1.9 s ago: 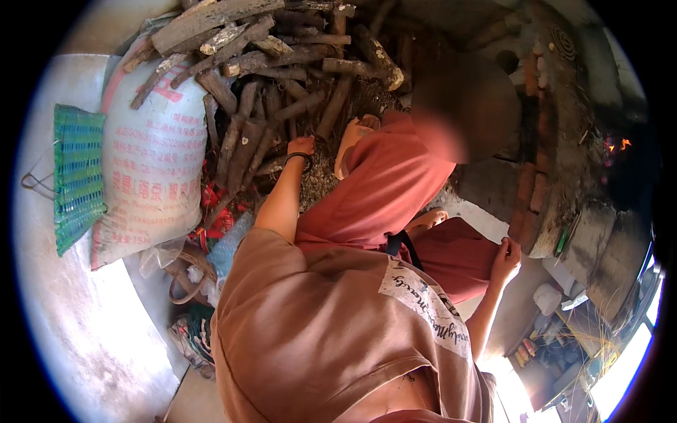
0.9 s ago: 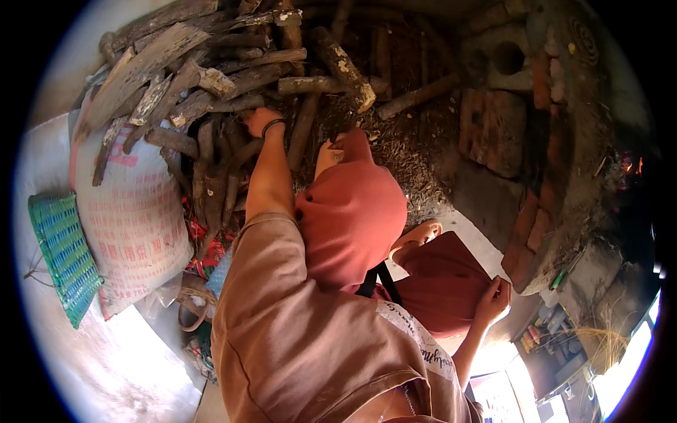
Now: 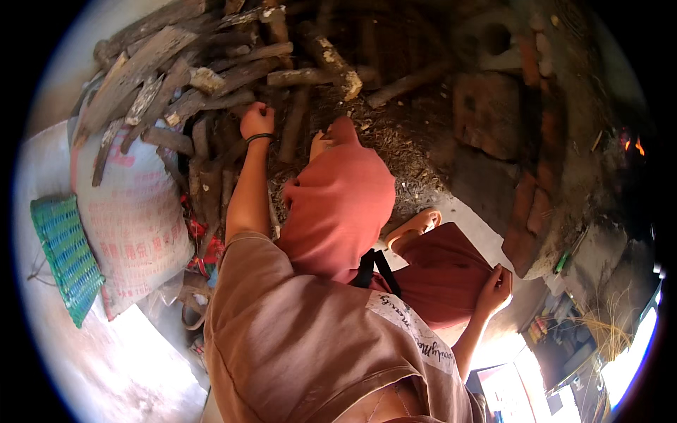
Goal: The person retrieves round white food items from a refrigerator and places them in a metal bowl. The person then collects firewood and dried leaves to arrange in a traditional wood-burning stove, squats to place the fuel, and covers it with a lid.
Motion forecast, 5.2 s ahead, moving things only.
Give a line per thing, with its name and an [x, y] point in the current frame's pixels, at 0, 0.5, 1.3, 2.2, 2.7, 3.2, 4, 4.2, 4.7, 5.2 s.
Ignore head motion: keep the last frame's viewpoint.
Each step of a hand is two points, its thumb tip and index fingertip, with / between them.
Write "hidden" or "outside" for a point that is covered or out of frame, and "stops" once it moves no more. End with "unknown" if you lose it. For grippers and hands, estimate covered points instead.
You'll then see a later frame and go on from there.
dark piece of bark: [261, 98] [423, 75] hidden hidden hidden hidden hidden hidden hidden hidden
left hand: [270, 107]/[263, 106] [402, 98]/[396, 94] [419, 240]/[426, 218] [368, 212]/[381, 195] [408, 192]/[408, 161] [488, 357]/[490, 337] [549, 348]/[550, 345] [542, 372]/[542, 369] [527, 384]/[529, 380] [529, 388]/[530, 386]
right hand: [501, 266]/[499, 269] [497, 253]/[496, 244] [633, 219]/[625, 206] [463, 313]/[473, 300] [465, 332]/[468, 323] [439, 408]/[428, 394] [478, 419]/[476, 414] [473, 415]/[469, 413] [473, 419]/[472, 418] [493, 411]/[491, 410]

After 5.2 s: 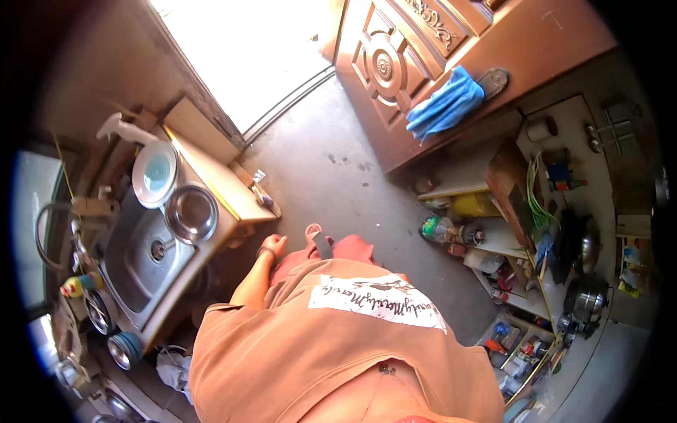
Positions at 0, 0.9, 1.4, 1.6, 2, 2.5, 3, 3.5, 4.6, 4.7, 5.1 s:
straw broom: hidden hidden [357, 24] [357, 24] [357, 24] [357, 24] [357, 24] [357, 24] [343, 3] outside outside
left hand: [286, 239]/[282, 244] [278, 121]/[279, 131] [248, 29]/[251, 33] [243, 25]/[245, 29] [243, 38]/[247, 43] [243, 22]/[245, 28] [211, 16]/[213, 19] [226, 8]/[224, 14] outside outside outside
right hand: [387, 273]/[387, 274] [356, 38]/[356, 41] [334, 20]/[337, 24] [323, 10]/[325, 14] outside/[317, 3] outside outside outside outside outside outside

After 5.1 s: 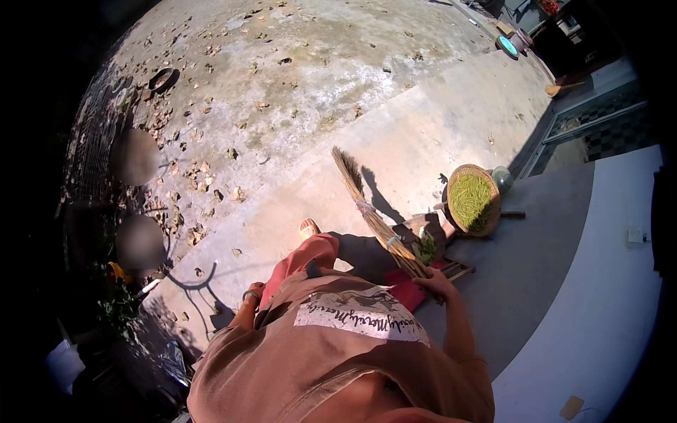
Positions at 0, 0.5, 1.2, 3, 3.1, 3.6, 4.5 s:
straw broom: [373, 219] [374, 131] [335, 90] [213, 79] [219, 68] [151, 119] [174, 69]
left hand: [269, 281]/[267, 285] [253, 195]/[256, 202] [284, 212]/[290, 219] [175, 140]/[179, 139] [163, 140]/[167, 140] [143, 133]/[147, 133] [139, 100]/[141, 100]
right hand: [415, 281]/[418, 277] [378, 136]/[381, 147] [313, 82]/[319, 84] [199, 65]/[203, 66] [196, 67]/[200, 67] [139, 94]/[143, 96] [153, 68]/[155, 67]

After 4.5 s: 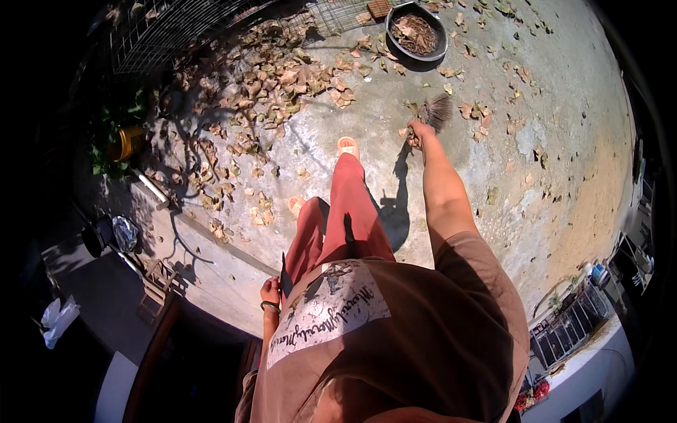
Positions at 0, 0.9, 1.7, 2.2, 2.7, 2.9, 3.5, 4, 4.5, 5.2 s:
straw broom: [424, 122] [272, 167] [244, 307] [215, 305] [193, 304] [190, 325] [205, 340] [182, 351] [169, 330] [122, 304]
left hand: [274, 276]/[278, 275] [305, 302]/[312, 301] [312, 327]/[318, 324] [295, 331]/[302, 328] [294, 336]/[300, 333] [284, 342]/[288, 339] [257, 364]/[260, 362] [240, 367]/[245, 367] [207, 364]/[210, 363] [183, 354]/[186, 353]
right hand: [407, 123]/[410, 130] [287, 182]/[294, 173] [253, 308]/[257, 297] [219, 303]/[224, 296] [197, 305]/[203, 301] [191, 328]/[197, 325] [200, 341]/[204, 338] [183, 351]/[188, 350] [174, 338]/[179, 338] [126, 306]/[129, 307]

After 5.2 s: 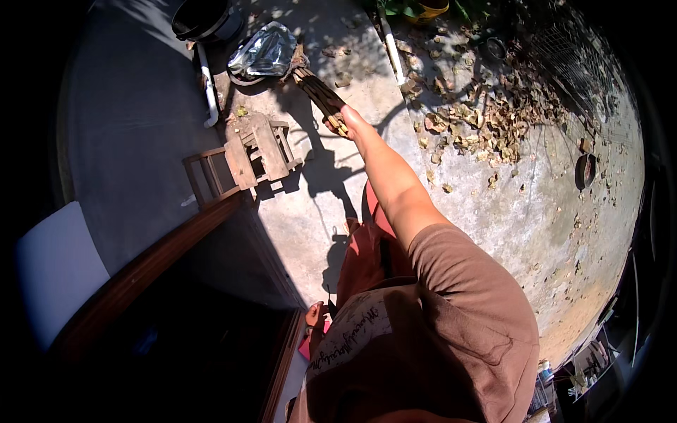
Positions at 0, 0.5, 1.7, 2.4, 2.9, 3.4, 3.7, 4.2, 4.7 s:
straw broom: [315, 89] [419, 159] [424, 176] [314, 286] [320, 339] hidden hidden hidden hidden
left hand: [320, 301]/[324, 301] [341, 271]/[341, 269] [338, 290]/[341, 288] [408, 356]/[415, 350] [413, 360]/[414, 351] [432, 327]/[426, 317] [462, 296]/[454, 293] [466, 277]/[459, 279] [527, 205]/[524, 209]
right hand: [331, 103]/[328, 114] [455, 181]/[450, 189] [427, 228]/[428, 233] [307, 368]/[306, 366] [316, 395]/[320, 393] [383, 385]/[383, 385] [434, 371]/[432, 368] [534, 320]/[534, 319] [582, 243]/[582, 241]

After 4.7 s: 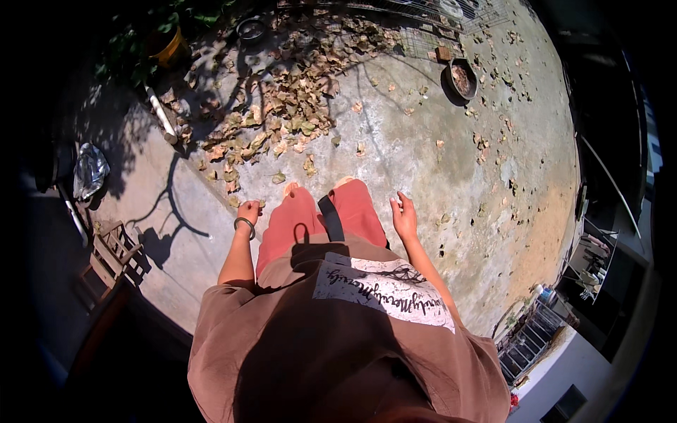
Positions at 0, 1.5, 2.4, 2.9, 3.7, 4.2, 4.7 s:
bunch of dried leaves: [296, 100] [310, 93] [287, 112] [301, 105] [305, 90] [294, 74] [198, 144]
left hand: [257, 202]/[259, 208] [311, 101]/[295, 105] [236, 159]/[232, 172] [283, 97]/[268, 102] [287, 74]/[277, 77] [270, 63]/[258, 71] [173, 213]/[166, 227]
right hand: [392, 201]/[400, 194] [345, 41]/[346, 38] [318, 52]/[317, 47] [298, 71]/[299, 69] [294, 71]/[289, 68] [277, 43]/[273, 53] [164, 174]/[162, 184]

